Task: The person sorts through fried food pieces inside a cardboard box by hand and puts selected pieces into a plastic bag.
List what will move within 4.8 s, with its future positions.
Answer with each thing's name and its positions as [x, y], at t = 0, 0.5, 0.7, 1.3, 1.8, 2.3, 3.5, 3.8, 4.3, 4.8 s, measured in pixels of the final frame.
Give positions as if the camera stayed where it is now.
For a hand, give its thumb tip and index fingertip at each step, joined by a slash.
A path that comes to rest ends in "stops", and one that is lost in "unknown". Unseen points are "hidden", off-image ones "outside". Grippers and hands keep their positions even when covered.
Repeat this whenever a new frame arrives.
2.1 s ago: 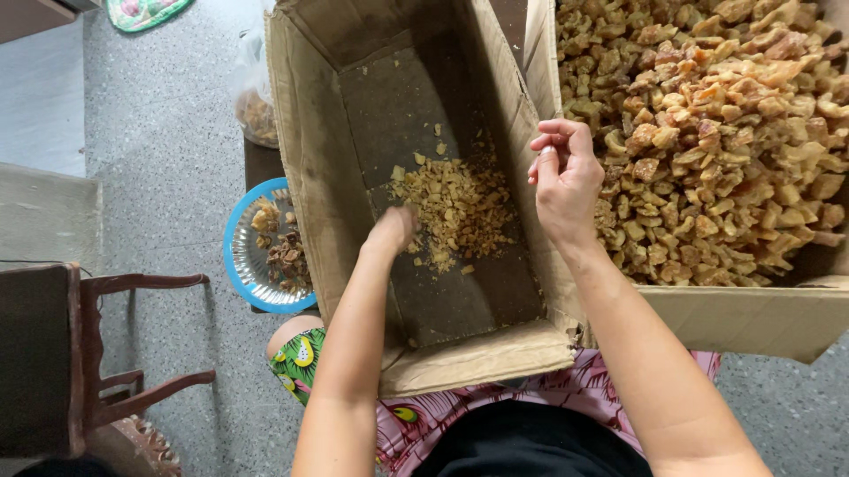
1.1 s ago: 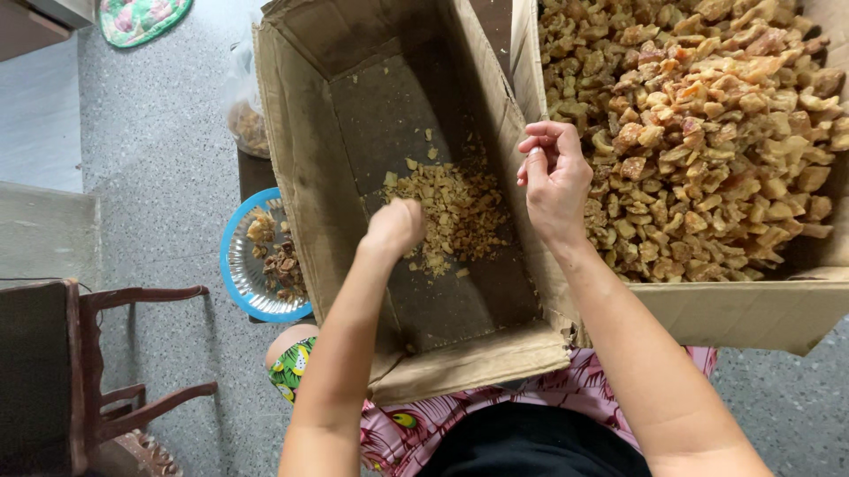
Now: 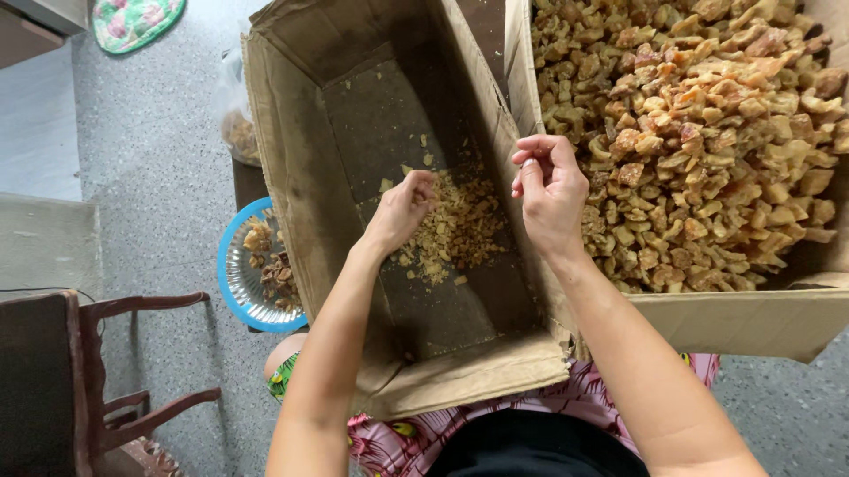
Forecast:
pile of small fried crumbs: [448, 225] [448, 225] [448, 225] [431, 219] [438, 225] [430, 223] [443, 228] [449, 226] [444, 229] [434, 221]
left hand: [425, 204]/[432, 181] [428, 222]/[432, 212] [439, 178]/[433, 180] [490, 192]/[479, 169] [469, 217]/[465, 188] [483, 200]/[484, 179] [460, 181]/[453, 183] [462, 141]/[458, 111] [459, 167]/[468, 157] [416, 127]/[417, 111]
right hand: [527, 158]/[523, 146] [524, 159]/[516, 150] [522, 160]/[515, 150] [527, 162]/[522, 148] [527, 163]/[522, 153] [527, 166]/[518, 161] [525, 168]/[516, 165] [529, 170]/[519, 166] [527, 169]/[517, 165] [525, 165]/[513, 162]

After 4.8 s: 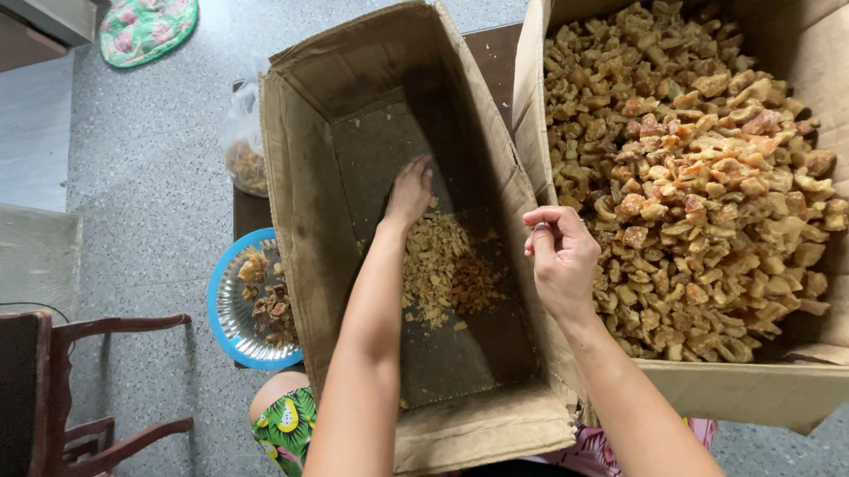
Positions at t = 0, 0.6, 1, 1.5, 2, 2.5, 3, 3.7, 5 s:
pile of small fried crumbs: [443, 268] [445, 280] [445, 273] [432, 249] [432, 249] [439, 269] [449, 277] [434, 273] [435, 268]
left hand: [427, 168]/[429, 152] [404, 217]/[393, 210] [410, 226]/[413, 229] [376, 131]/[357, 113] [412, 147]/[412, 139] [374, 222]/[374, 213] [442, 202]/[438, 189] [486, 247]/[474, 221] [495, 235]/[483, 212]
right hand: [539, 223]/[529, 220] [536, 226]/[526, 225] [537, 229]/[528, 227] [541, 241]/[531, 239] [536, 234]/[525, 234] [532, 217]/[522, 218] [530, 221]/[518, 223] stops

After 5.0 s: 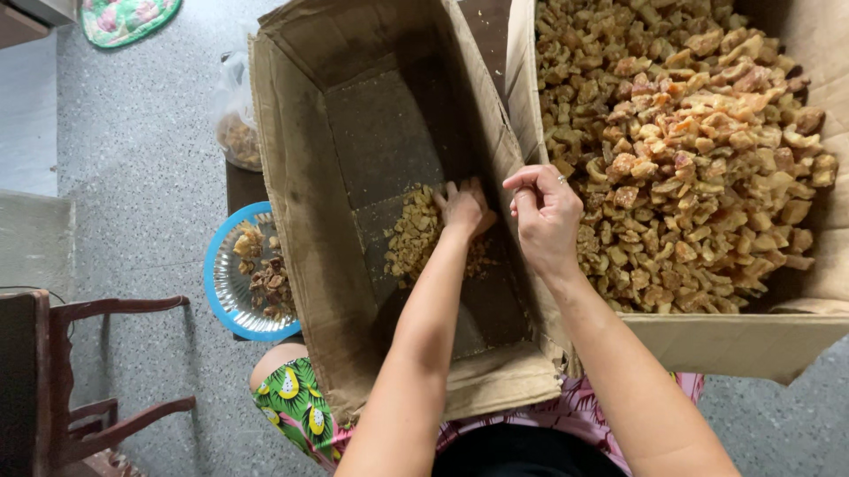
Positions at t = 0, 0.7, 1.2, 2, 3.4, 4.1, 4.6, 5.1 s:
pile of small fried crumbs: [430, 236] [430, 239] [425, 236] [430, 236] [431, 229] [426, 235] [423, 256] [423, 256]
left hand: [489, 207]/[477, 185] [477, 196]/[472, 170] [491, 213]/[478, 180] [478, 206]/[476, 181] [463, 250]/[465, 239] [424, 281]/[398, 280] [424, 291]/[399, 279] [375, 251]/[377, 248]
right hand: [520, 184]/[509, 185] [520, 181]/[510, 184] [520, 182]/[509, 185] [522, 180]/[509, 182] [523, 182]/[510, 184] [521, 183]/[508, 185] [538, 177]/[537, 168] [513, 197]/[516, 168]

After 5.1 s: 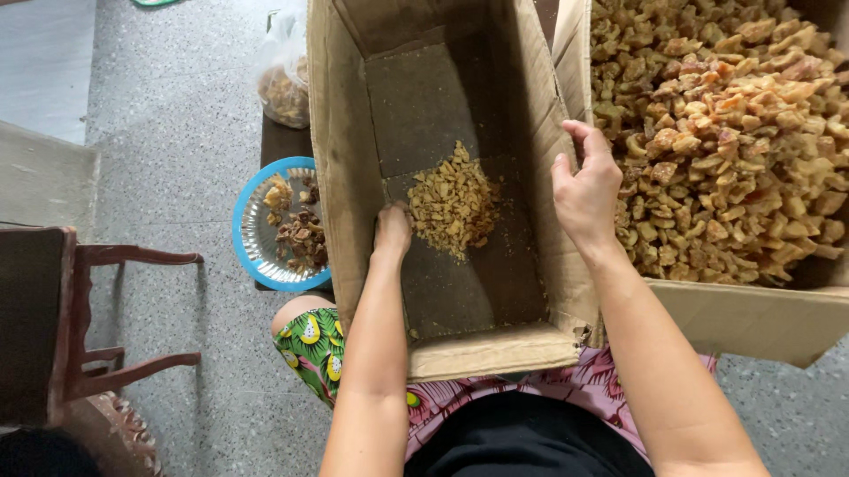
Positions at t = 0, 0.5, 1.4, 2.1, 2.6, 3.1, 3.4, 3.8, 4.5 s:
pile of small fried crumbs: [452, 203] [452, 203] [452, 203] [456, 194] [472, 204] [463, 205] [464, 204] [469, 206] [461, 207]
left hand: [404, 215]/[406, 212] [574, 104]/[578, 82] [505, 135]/[497, 130] [477, 214]/[471, 184] [456, 159]/[443, 142] [450, 212]/[451, 203] [464, 214]/[456, 197] [445, 184]/[451, 184] [414, 200]/[416, 188]
right hand: [562, 154]/[569, 124] [568, 155]/[569, 134] [579, 149]/[577, 138] [573, 149]/[571, 139] [574, 149]/[570, 143] [571, 151]/[567, 150] stops

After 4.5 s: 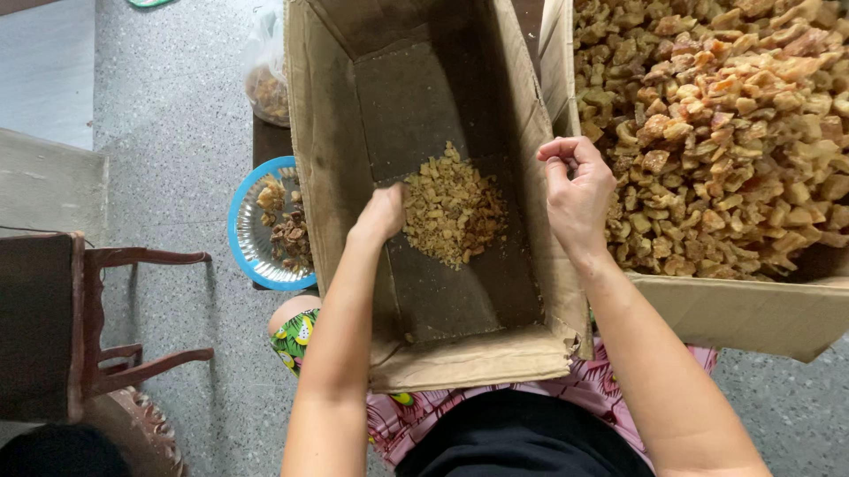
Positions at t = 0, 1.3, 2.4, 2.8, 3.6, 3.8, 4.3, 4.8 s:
left hand: [404, 203]/[406, 190] [431, 217]/[440, 212] [430, 211]/[431, 214] [461, 258]/[465, 228] [422, 191]/[426, 187] [426, 203]/[428, 197] [428, 200]/[428, 198] [552, 95]/[548, 50]

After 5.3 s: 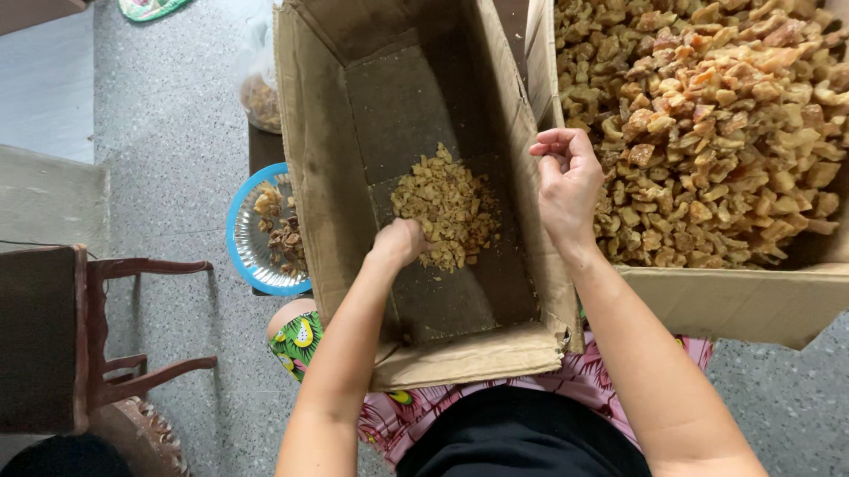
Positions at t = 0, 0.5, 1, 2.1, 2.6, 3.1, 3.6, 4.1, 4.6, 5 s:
left hand: [427, 244]/[412, 240] [422, 234]/[422, 231] [465, 211]/[471, 203] [463, 233]/[461, 226] [440, 215]/[444, 208] [428, 229]/[397, 192] [413, 193]/[401, 168] [422, 196]/[434, 182] [428, 247]/[422, 207] [436, 227]/[452, 209]

